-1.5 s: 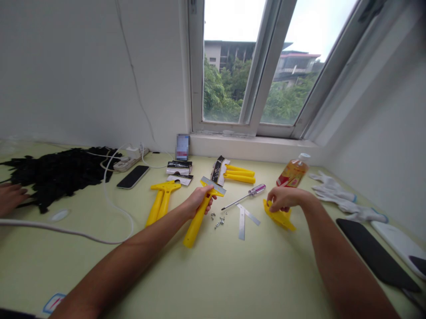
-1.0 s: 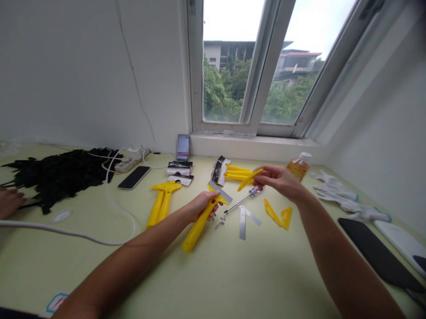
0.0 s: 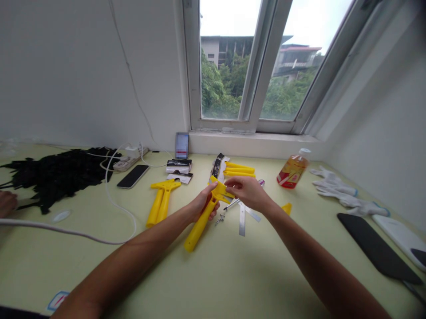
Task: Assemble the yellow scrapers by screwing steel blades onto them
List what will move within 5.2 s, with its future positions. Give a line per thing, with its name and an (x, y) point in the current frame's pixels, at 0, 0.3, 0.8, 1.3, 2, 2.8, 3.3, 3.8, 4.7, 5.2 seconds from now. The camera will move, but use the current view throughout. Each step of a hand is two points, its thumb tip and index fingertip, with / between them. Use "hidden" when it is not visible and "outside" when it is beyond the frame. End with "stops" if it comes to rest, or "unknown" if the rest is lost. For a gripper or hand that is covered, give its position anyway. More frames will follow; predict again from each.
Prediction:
yellow scraper with steel blade: (204, 219) (203, 219) (204, 220) (203, 220) (193, 197) (200, 207) (203, 214) (204, 215) (214, 190) (193, 186)
yellow plastic clamp plate: (222, 190) (219, 192) (221, 192) (223, 192) (202, 171) (215, 183) (220, 188) (225, 193) hidden hidden
left hand: (217, 182)/(220, 200) (217, 181)/(218, 201) (222, 187)/(220, 199) (228, 190)/(222, 195) (204, 167)/(201, 175) (218, 181)/(214, 186) (224, 189)/(223, 193) (230, 190)/(226, 198) (219, 192)/(222, 177) (211, 175)/(208, 164)
right hand: (227, 189)/(224, 188) (224, 192)/(219, 192) (225, 186)/(222, 185) (225, 188)/(226, 193) (214, 209)/(210, 212) (224, 188)/(224, 189) (220, 187)/(223, 183) (222, 188)/(220, 180) (224, 187)/(223, 172) (214, 211)/(212, 213)

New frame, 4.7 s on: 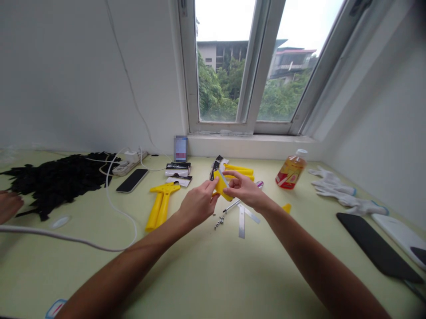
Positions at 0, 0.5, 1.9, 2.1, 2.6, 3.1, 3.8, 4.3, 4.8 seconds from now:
yellow scraper with steel blade: (213, 192) (192, 189) (195, 194) (195, 197) (199, 199) (203, 205) stops
left hand: (218, 195)/(220, 179) (209, 177)/(206, 166) (214, 179)/(212, 169) (215, 180)/(214, 173) (215, 181)/(214, 185) (224, 189)/(222, 190) (223, 187)/(218, 195) stops
right hand: (223, 189)/(221, 174) (213, 214)/(211, 215) (216, 210)/(216, 212) (216, 212)/(214, 214) (226, 185)/(228, 184) (228, 182)/(229, 185) (225, 181)/(229, 167) stops

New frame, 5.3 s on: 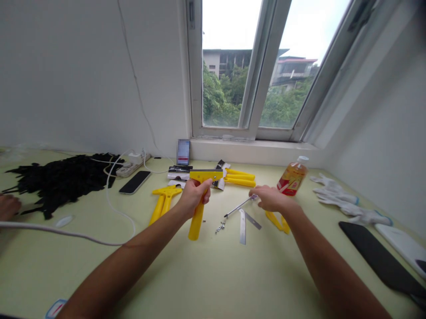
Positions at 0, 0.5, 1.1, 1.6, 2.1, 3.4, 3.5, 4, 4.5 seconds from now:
yellow scraper with steel blade: (199, 205) (198, 204) (195, 200) (195, 200) (194, 201) (195, 203) (194, 202) (193, 192) (192, 183)
purple-handled screwdriver: (249, 199) (248, 199) (252, 184) (252, 187) (252, 189) (243, 193) (241, 192) (257, 176) (257, 172)
left hand: (215, 180)/(210, 186) (212, 180)/(207, 183) (206, 176)/(203, 182) (206, 176)/(202, 182) (207, 177)/(202, 184) (206, 178)/(202, 187) (206, 178)/(202, 187) (202, 170)/(199, 179) (202, 163)/(200, 174)
right hand: (259, 201)/(249, 196) (257, 196)/(250, 194) (259, 186)/(253, 185) (258, 189)/(252, 189) (257, 190)/(251, 191) (258, 209)/(247, 208) (256, 208)/(248, 204) (273, 180)/(275, 168) (281, 176)/(282, 164)

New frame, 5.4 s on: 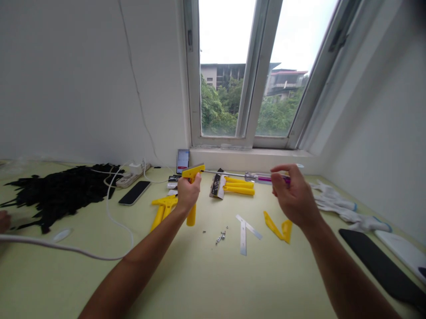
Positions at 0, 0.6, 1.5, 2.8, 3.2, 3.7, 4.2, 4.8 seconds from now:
yellow scraper with steel blade: (192, 195) (190, 196) (189, 197) (192, 200) (188, 193) (197, 204) (207, 212) (205, 210)
purple-handled screwdriver: (249, 177) (244, 177) (244, 177) (245, 179) (255, 177) (248, 204) (245, 205) (245, 205)
left hand: (199, 174)/(197, 184) (198, 174)/(196, 184) (199, 175)/(197, 184) (202, 179)/(199, 184) (199, 172)/(194, 176) (214, 183)/(211, 186) (230, 202)/(224, 208) (227, 198)/(221, 204)
right hand: (268, 178)/(270, 170) (261, 178)/(263, 174) (260, 179)/(265, 169) (259, 178)/(262, 175) (268, 177)/(265, 173) (258, 207)/(253, 202) (239, 195)/(237, 187) (239, 193)/(236, 185)

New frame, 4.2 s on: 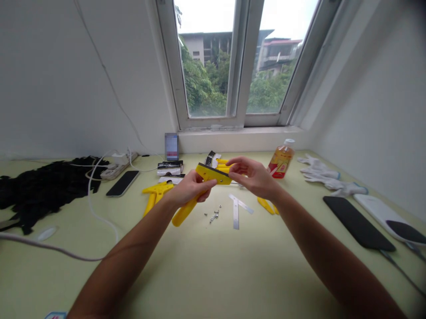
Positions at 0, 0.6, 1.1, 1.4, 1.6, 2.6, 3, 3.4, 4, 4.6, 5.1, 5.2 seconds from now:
yellow scraper with steel blade: (196, 195) (194, 193) (181, 186) (184, 186) (187, 185) (193, 182) (197, 184) (199, 189) (197, 199) (196, 198) (199, 191) (203, 185)
left hand: (219, 183)/(213, 189) (216, 179)/(211, 185) (195, 163)/(190, 163) (194, 167)/(190, 162) (197, 164)/(194, 163) (203, 176)/(215, 164) (206, 180)/(219, 168) (210, 183)/(221, 169) (208, 181)/(214, 165) (208, 181)/(213, 170) (211, 182)/(219, 173) (210, 182)/(221, 172)
right hand: (228, 175)/(227, 167) (229, 173)/(226, 165) (209, 210)/(207, 212) (213, 216)/(210, 219) (212, 218)/(212, 221) (230, 173)/(231, 174) (225, 175)/(226, 176) (223, 177)/(222, 179) (222, 182)/(216, 185) (226, 176)/(218, 175) (221, 174)/(222, 167) (221, 174)/(224, 166)

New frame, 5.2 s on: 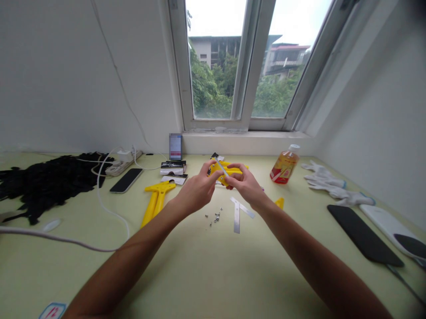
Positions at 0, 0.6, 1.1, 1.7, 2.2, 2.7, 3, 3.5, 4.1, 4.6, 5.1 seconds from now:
yellow scraper with steel blade: (206, 186) (208, 183) (190, 184) (193, 185) (203, 196) (206, 200) (204, 204) (209, 206) (212, 207) (192, 183) (186, 180)
purple-handled screwdriver: (244, 188) (244, 188) (244, 188) (244, 188) (244, 188) (244, 188) (244, 188) (244, 188) (244, 188) (241, 186) (249, 163)
left hand: (213, 183)/(224, 175) (212, 183)/(222, 178) (207, 166)/(201, 163) (208, 168)/(201, 164) (221, 179)/(218, 169) (224, 182)/(222, 176) (225, 186)/(222, 179) (225, 187)/(221, 178) (225, 184)/(221, 179) (200, 164)/(194, 161) (195, 161)/(188, 157)
right hand: (224, 176)/(228, 169) (224, 174)/(230, 169) (208, 214)/(206, 217) (208, 215)/(203, 215) (229, 174)/(231, 173) (231, 176)/(230, 178) (232, 177)/(233, 175) (227, 175)/(229, 167) (227, 173)/(226, 169) (247, 190)/(243, 190) (261, 170)/(254, 166)

